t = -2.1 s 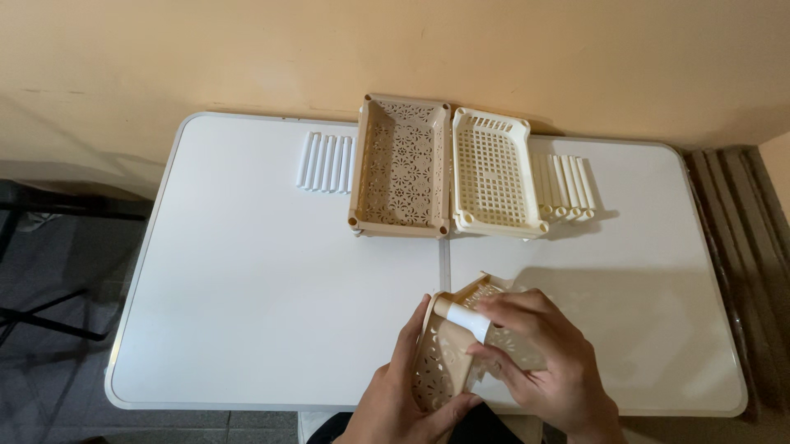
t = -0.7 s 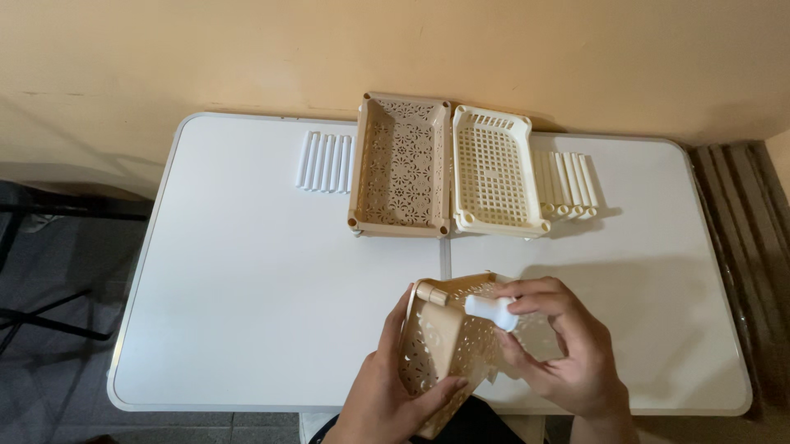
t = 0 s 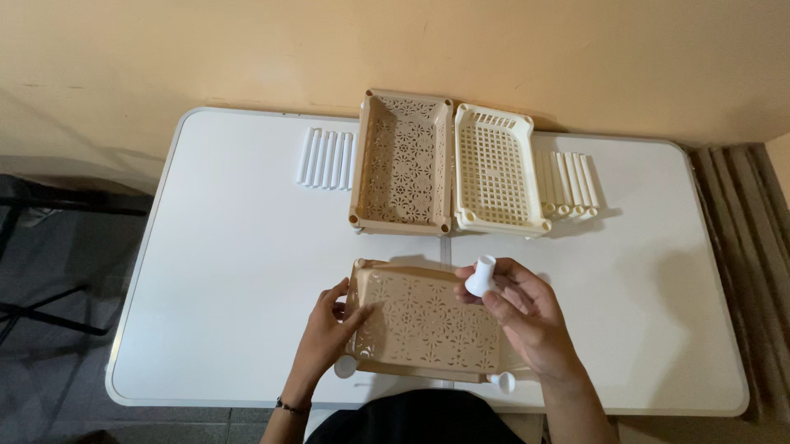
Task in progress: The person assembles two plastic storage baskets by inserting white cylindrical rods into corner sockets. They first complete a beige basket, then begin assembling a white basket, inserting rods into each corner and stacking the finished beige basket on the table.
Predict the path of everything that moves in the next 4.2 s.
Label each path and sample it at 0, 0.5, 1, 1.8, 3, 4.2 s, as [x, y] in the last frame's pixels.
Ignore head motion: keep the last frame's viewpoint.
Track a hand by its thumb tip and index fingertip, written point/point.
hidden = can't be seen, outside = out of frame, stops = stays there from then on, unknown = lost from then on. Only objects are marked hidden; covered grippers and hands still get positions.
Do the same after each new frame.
beige floral-pattern plastic basket: [423, 321] [423, 323] [417, 326] [417, 326] [412, 313] [429, 304]
short white flared plastic foot: [481, 276] [440, 269] [388, 281] [269, 187] [299, 191] [299, 191]
short white flared plastic foot: hidden [507, 281] [499, 280] [483, 277] [482, 255] [487, 234]
short white flared plastic foot: [502, 382] [503, 378] hidden hidden [497, 355] hidden
left hand: [374, 307]/[347, 280] [368, 310]/[339, 291] [394, 295]/[389, 272] [285, 195]/[278, 189] [345, 275]/[333, 287] [357, 277]/[334, 256]
right hand: [487, 295]/[474, 271] [449, 292]/[443, 266] [406, 299]/[412, 276] [454, 313]/[454, 302] [466, 304]/[484, 287] [486, 302]/[507, 245]

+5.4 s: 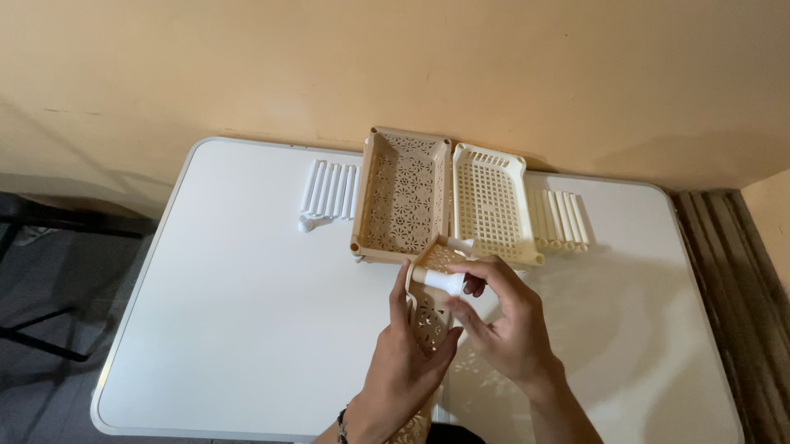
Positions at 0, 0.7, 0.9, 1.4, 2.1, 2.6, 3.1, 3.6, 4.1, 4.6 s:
beige floral-pattern plastic basket: [428, 323] [430, 323] [429, 325] [424, 332] [369, 337] [347, 355] [342, 361] [343, 355] [335, 354] [398, 349]
short white flared plastic foot: [443, 281] [447, 284] [451, 285] [487, 280] [475, 279] [393, 267] [317, 228] [314, 230] [320, 226] [320, 226]
short white flared plastic foot: [462, 245] hidden hidden hidden [363, 237] [294, 277] [284, 286] [292, 284] [290, 277] [384, 252]
short white flared plastic foot: hidden hidden hidden hidden [473, 348] [439, 319] [430, 321] [434, 326] [431, 332] hidden
left hand: [453, 335]/[397, 263] [454, 335]/[395, 268] [452, 337]/[394, 267] [454, 344]/[412, 261] [340, 343]/[298, 325] [306, 369]/[283, 365] [295, 372]/[273, 368] [302, 370]/[276, 366] [297, 372]/[267, 364] [370, 376]/[339, 348]
right hand: [441, 303]/[449, 268] [452, 304]/[459, 273] [452, 311]/[464, 272] [479, 290]/[478, 268] [473, 288]/[470, 270] [390, 281]/[390, 262] [313, 233]/[315, 222] [318, 225]/[316, 224] [325, 213]/[332, 204] [423, 283]/[411, 290]

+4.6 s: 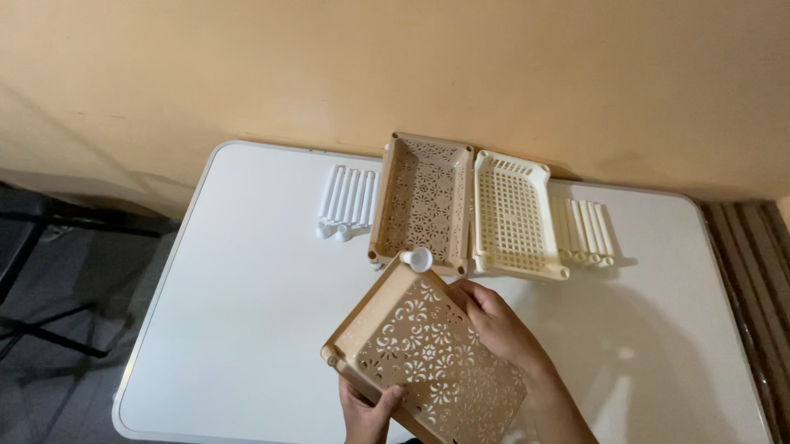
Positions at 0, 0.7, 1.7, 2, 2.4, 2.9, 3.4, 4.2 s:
beige floral-pattern plastic basket: [430, 360] [491, 391] [491, 399] [490, 400] [490, 398] [491, 398] [472, 386] [395, 372]
short white flared plastic foot: [417, 259] [479, 320] [504, 337] [503, 339] [504, 339] [507, 341] [531, 340] [406, 254]
left hand: [400, 386]/[367, 354] [503, 418]/[450, 317] [516, 434]/[454, 327] [517, 431]/[452, 325] [519, 432]/[452, 327] [519, 432]/[453, 329] [499, 421]/[440, 316] [338, 370]/[330, 316]
right hand: [459, 294]/[444, 300] [496, 307]/[484, 296] [523, 373]/[529, 335] [522, 372]/[526, 330] [525, 376]/[532, 329] [525, 372]/[533, 343] [544, 361]/[546, 331] [409, 269]/[408, 245]

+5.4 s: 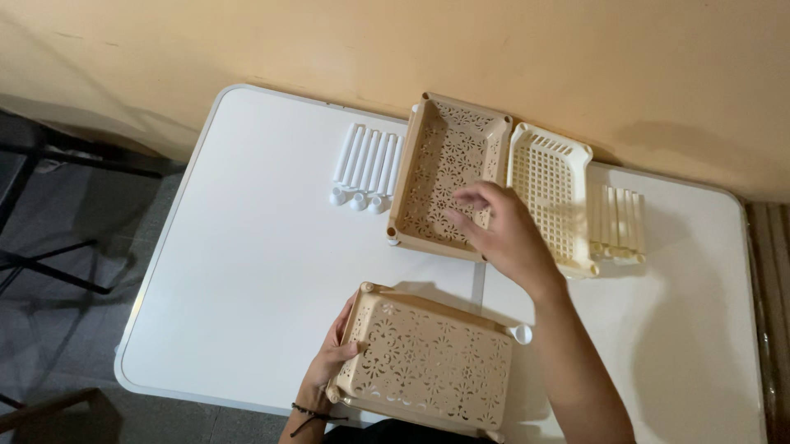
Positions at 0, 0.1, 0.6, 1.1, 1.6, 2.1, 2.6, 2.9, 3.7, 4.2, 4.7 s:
beige floral-pattern plastic basket: [423, 364] [426, 361] [459, 345] [482, 358] [548, 380] [516, 370] [516, 377] [516, 377] [520, 378] [482, 342] [468, 350]
short white flared plastic foot: [521, 334] [530, 326] [576, 301] [596, 297] [584, 370] [554, 344] [585, 368] [588, 368] [589, 356] [608, 330] [575, 333]
left hand: [360, 349]/[365, 294] [359, 345]/[361, 292] [370, 336]/[370, 284] [324, 325]/[376, 300] outside/[532, 304] [532, 385]/[492, 331] [540, 394]/[507, 341] [542, 392]/[510, 340] [543, 391]/[513, 340] [455, 358]/[395, 329] [379, 358]/[378, 348]
right hand: [447, 218]/[452, 203] [520, 244]/[519, 232] [575, 341]/[542, 328] [584, 325]/[565, 309] [588, 315]/[569, 308] [591, 389]/[580, 340] [571, 391]/[580, 330] [582, 395]/[585, 325] [577, 367]/[592, 328] [592, 343]/[592, 314] [566, 350]/[557, 318]

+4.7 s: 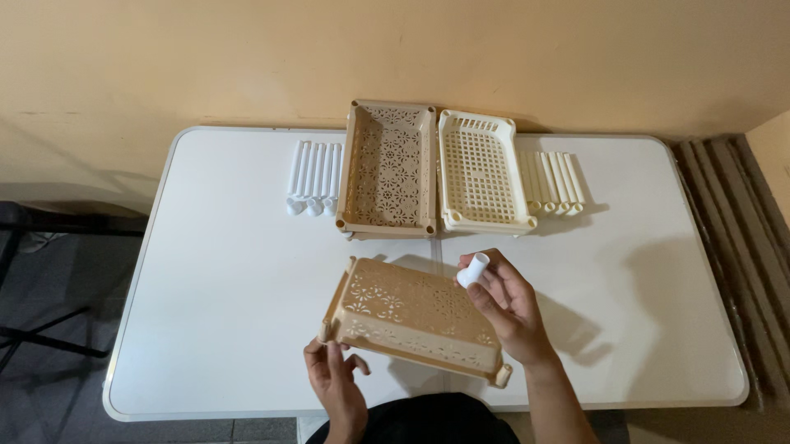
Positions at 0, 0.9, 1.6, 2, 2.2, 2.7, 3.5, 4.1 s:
beige floral-pattern plastic basket: [415, 318] [421, 351] [407, 346] [407, 346] [407, 346] [412, 344] [434, 327] [397, 280]
short white flared plastic foot: [472, 270] [435, 270] [379, 284] [297, 233] [284, 224] [295, 225] stops
left hand: [331, 340]/[331, 333] [332, 383]/[328, 375] [385, 298]/[378, 285] [308, 238]/[294, 234] [291, 228]/[280, 227] [318, 266]/[295, 267] [341, 296]/[340, 296] [303, 268]/[283, 237]
right hand: [472, 288]/[466, 264] [440, 286]/[434, 260] [392, 298]/[390, 275] [405, 295]/[406, 284] [421, 302]/[421, 300] [489, 312]/[493, 309] [528, 308]/[514, 303] [497, 330]/[500, 330]

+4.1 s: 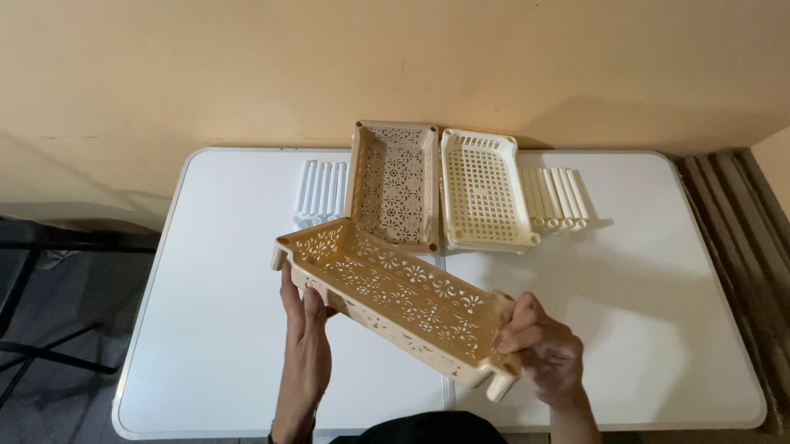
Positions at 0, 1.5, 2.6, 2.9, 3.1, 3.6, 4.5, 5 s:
beige floral-pattern plastic basket: [397, 302] [393, 179] stops
left hand: [307, 289]/[289, 257] [348, 186]/[347, 176] [353, 183]/[355, 173] [353, 184]/[355, 173] [353, 183]/[356, 172] [353, 182]/[358, 173] [349, 187]/[341, 174] [373, 263]/[356, 226]
right hand: [500, 353]/[502, 353] [435, 219]/[444, 191] [434, 212]/[441, 187] [435, 212]/[441, 185] [435, 212]/[442, 185] [435, 214]/[442, 188] [437, 211]/[451, 188] [433, 285]/[477, 225]

